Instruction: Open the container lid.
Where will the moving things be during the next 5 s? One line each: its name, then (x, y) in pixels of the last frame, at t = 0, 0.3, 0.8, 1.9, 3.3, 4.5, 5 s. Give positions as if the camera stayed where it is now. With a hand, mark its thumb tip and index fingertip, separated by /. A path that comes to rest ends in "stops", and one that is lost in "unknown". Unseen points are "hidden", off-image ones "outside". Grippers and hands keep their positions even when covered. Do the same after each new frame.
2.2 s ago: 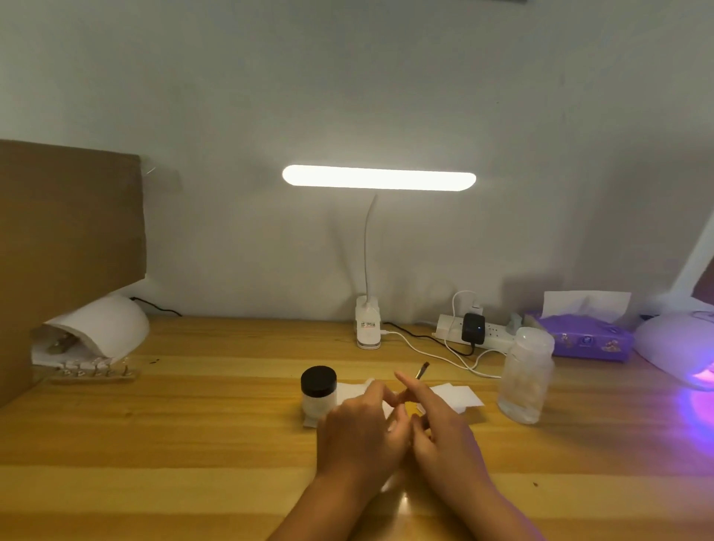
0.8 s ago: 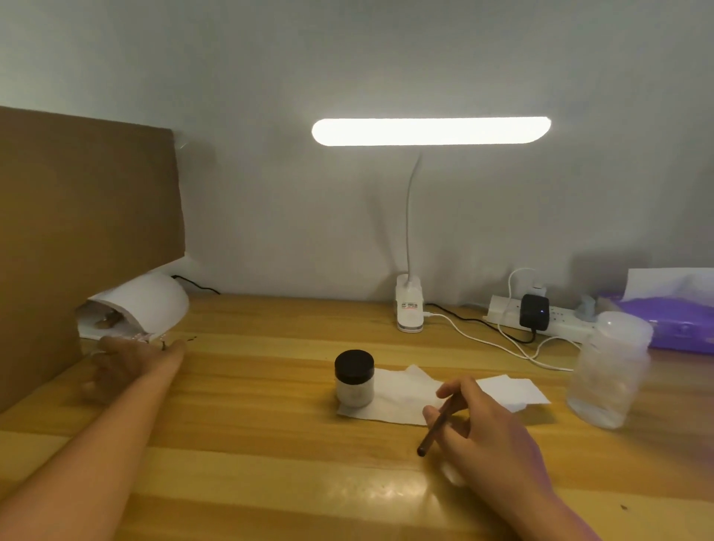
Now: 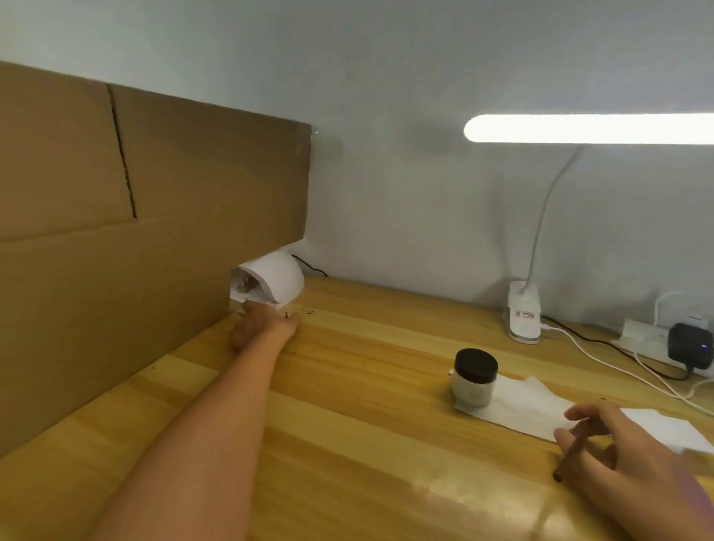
nail brush with brown handle: (577, 444) (573, 450) (590, 446) (680, 453) (651, 448) (649, 460) (647, 463)
small frosted jar: (473, 386) (473, 386) (473, 386) (473, 386) (476, 382) (557, 425) (573, 439)
black jar lid: (475, 364) (475, 364) (475, 364) (475, 364) (476, 359) (597, 419) (615, 434)
wooden fake-nail stand: hidden (240, 312) (330, 402) (614, 462) (633, 472) stops
left hand: (298, 312)/(254, 307) (294, 320)/(255, 307) (338, 427)/(329, 374) (542, 447)/(540, 407) (490, 386)/(463, 350) (585, 455)/(562, 385) (611, 477)/(580, 403)
right hand: (547, 437)/(560, 425) (546, 436)/(562, 423) (566, 417)/(575, 412) (662, 399)/(614, 377) (633, 408)/(601, 401) (582, 428)/(594, 403) (583, 417)/(595, 417)

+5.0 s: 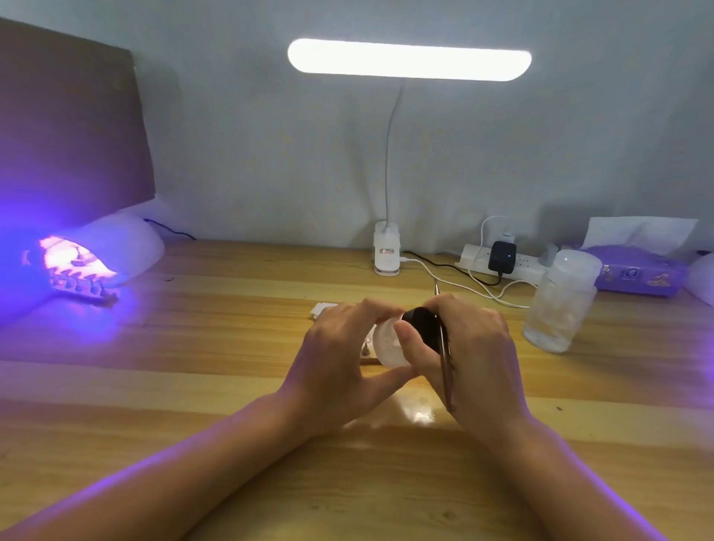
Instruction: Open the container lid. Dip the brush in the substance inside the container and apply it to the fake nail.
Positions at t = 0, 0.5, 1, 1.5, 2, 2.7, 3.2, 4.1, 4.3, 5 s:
nail brush with brown handle: (444, 348) (450, 354) (460, 335) (473, 331) (498, 358) (502, 350) (525, 351) (528, 359) (527, 356) (551, 390)
small frosted jar: (390, 342) (392, 353) (393, 331) (397, 337) (412, 357) (412, 346) (407, 348) (408, 344) (407, 348) (412, 357)
black jar lid: (422, 331) (422, 335) (418, 326) (423, 328) (439, 347) (453, 342) (500, 339) (498, 351) (497, 358) (501, 351)
left hand: (420, 365)/(401, 313) (423, 369)/(401, 306) (412, 359)/(386, 296) (420, 366)/(395, 303) (432, 382)/(420, 321) (429, 373)/(417, 317) (420, 378)/(398, 311) (424, 372)/(402, 310) (426, 376)/(399, 314) (428, 383)/(404, 326)
right hand: (398, 323)/(415, 322) (409, 332)/(412, 309) (415, 311)/(429, 302) (422, 330)/(429, 303) (426, 390)/(436, 329) (451, 374)/(460, 305) (493, 347)/(486, 314) (493, 376)/(508, 344) (493, 349)/(504, 329) (470, 366)/(484, 360)

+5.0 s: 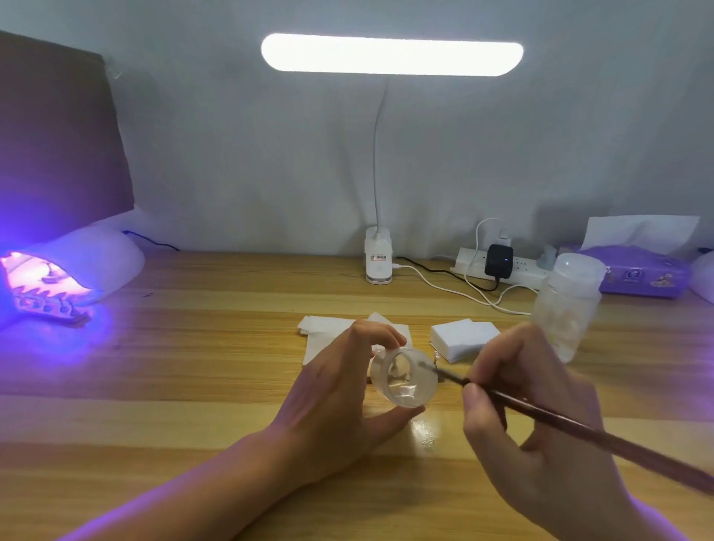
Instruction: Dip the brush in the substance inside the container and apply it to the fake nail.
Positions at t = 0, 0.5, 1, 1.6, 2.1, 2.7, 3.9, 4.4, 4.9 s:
nail brush with brown handle: (563, 424) (497, 411) (488, 408) (487, 396) (487, 404) (488, 390) (485, 392) (482, 399) (505, 407)
left hand: (423, 407)/(394, 343) (426, 413)/(405, 350) (424, 414)/(405, 350) (426, 415)/(405, 350) (428, 415)/(401, 349) (433, 423)/(407, 351) (434, 422)/(408, 348) (433, 421)/(406, 349) (432, 416)/(403, 346)
right hand: (468, 394)/(483, 387) (428, 408)/(449, 410) (424, 403)/(441, 402) (420, 394)/(441, 398) (429, 397)/(433, 392) (432, 385)/(436, 385) (427, 385)/(430, 381) (432, 384)/(434, 387) (444, 378)/(446, 379)

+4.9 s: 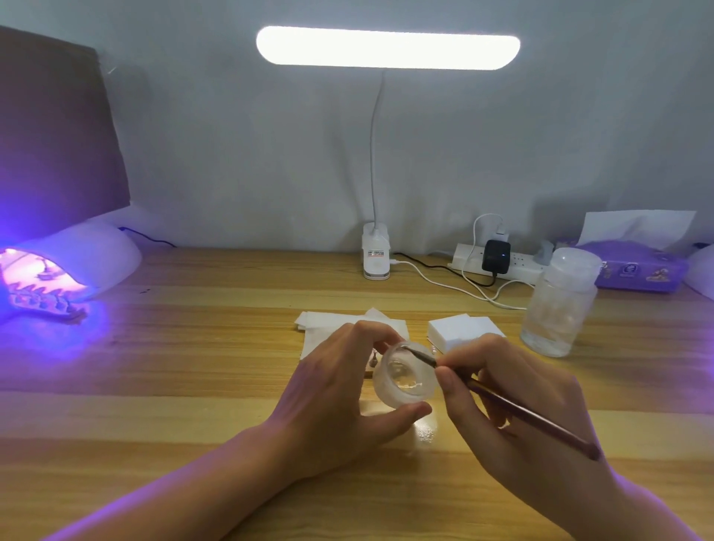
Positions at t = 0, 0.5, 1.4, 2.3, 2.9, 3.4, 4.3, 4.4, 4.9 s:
nail brush with brown handle: (500, 399) (496, 411) (481, 376) (497, 381) (497, 383) (487, 392) (494, 372) (494, 375) (478, 376)
small frosted jar: (405, 375) (312, 311) (308, 325) stops
pink fake nail on metal holder: hidden (353, 354) (352, 354) (389, 368) (390, 371) (391, 378) (384, 376) stops
left hand: (428, 409)/(399, 340) (337, 318)/(299, 294) (357, 361)/(343, 351) (392, 373)/(385, 369) (390, 383)/(393, 381) (393, 388)/(392, 384) (386, 381)/(391, 383) stops
right hand: (440, 371)/(442, 372) (450, 375)/(443, 353) (449, 346)/(446, 327) (456, 341)/(451, 337) (422, 362)/(432, 369) (415, 373)/(418, 374) (430, 365)/(437, 351) (427, 366)/(438, 364) (418, 364)/(429, 375)

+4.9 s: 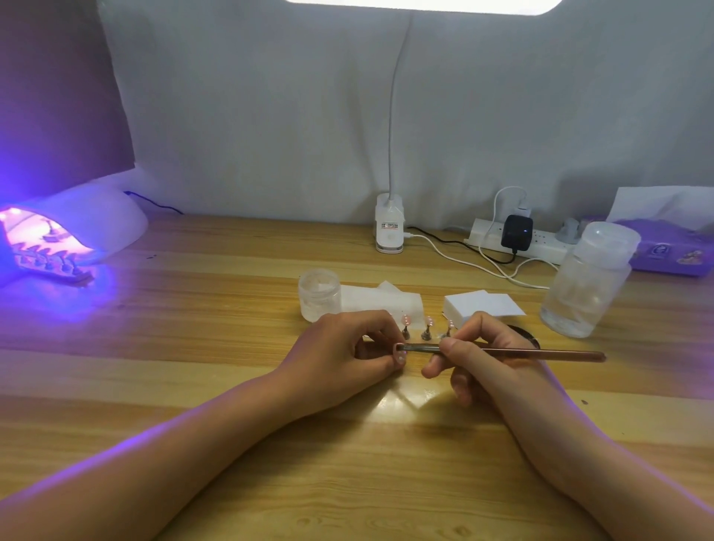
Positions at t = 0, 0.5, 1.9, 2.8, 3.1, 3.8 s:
nail brush with brown handle: (502, 352) (503, 354) (516, 365) (512, 371) (522, 350) (506, 354)
right hand: (438, 338)/(449, 349) (439, 341)/(449, 352) (442, 351)/(445, 349) (432, 360)/(437, 354) (454, 331)/(462, 341) (442, 333)/(444, 343)

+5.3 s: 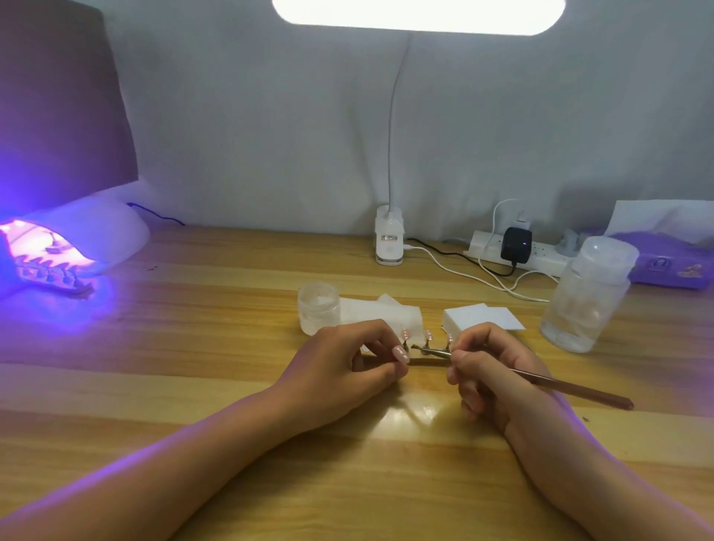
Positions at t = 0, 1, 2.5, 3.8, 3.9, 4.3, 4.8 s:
nail brush with brown handle: (521, 376) (520, 374) (528, 364) (511, 365) (512, 364) (523, 363) (518, 380)
right hand: (450, 360)/(451, 356) (444, 353)/(452, 354) (447, 365)/(462, 352) (445, 349)/(459, 365) (447, 349)/(461, 365) (457, 351)/(469, 361) (444, 369)/(448, 366)

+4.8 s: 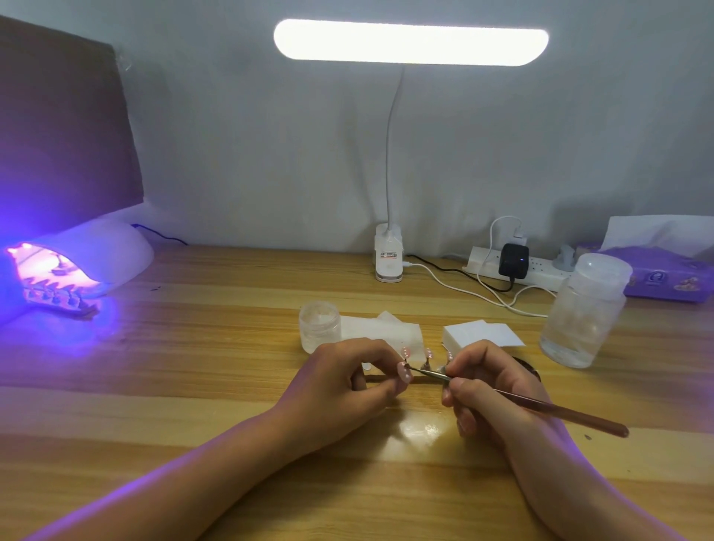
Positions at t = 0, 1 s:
nail brush with brown handle: (517, 399) (513, 379)
pink fake nail on metal holder: (404, 374) (385, 350)
left hand: (402, 384)/(405, 382) (386, 357)/(387, 358)
right hand: (444, 388)/(447, 386) (465, 367)/(463, 372)

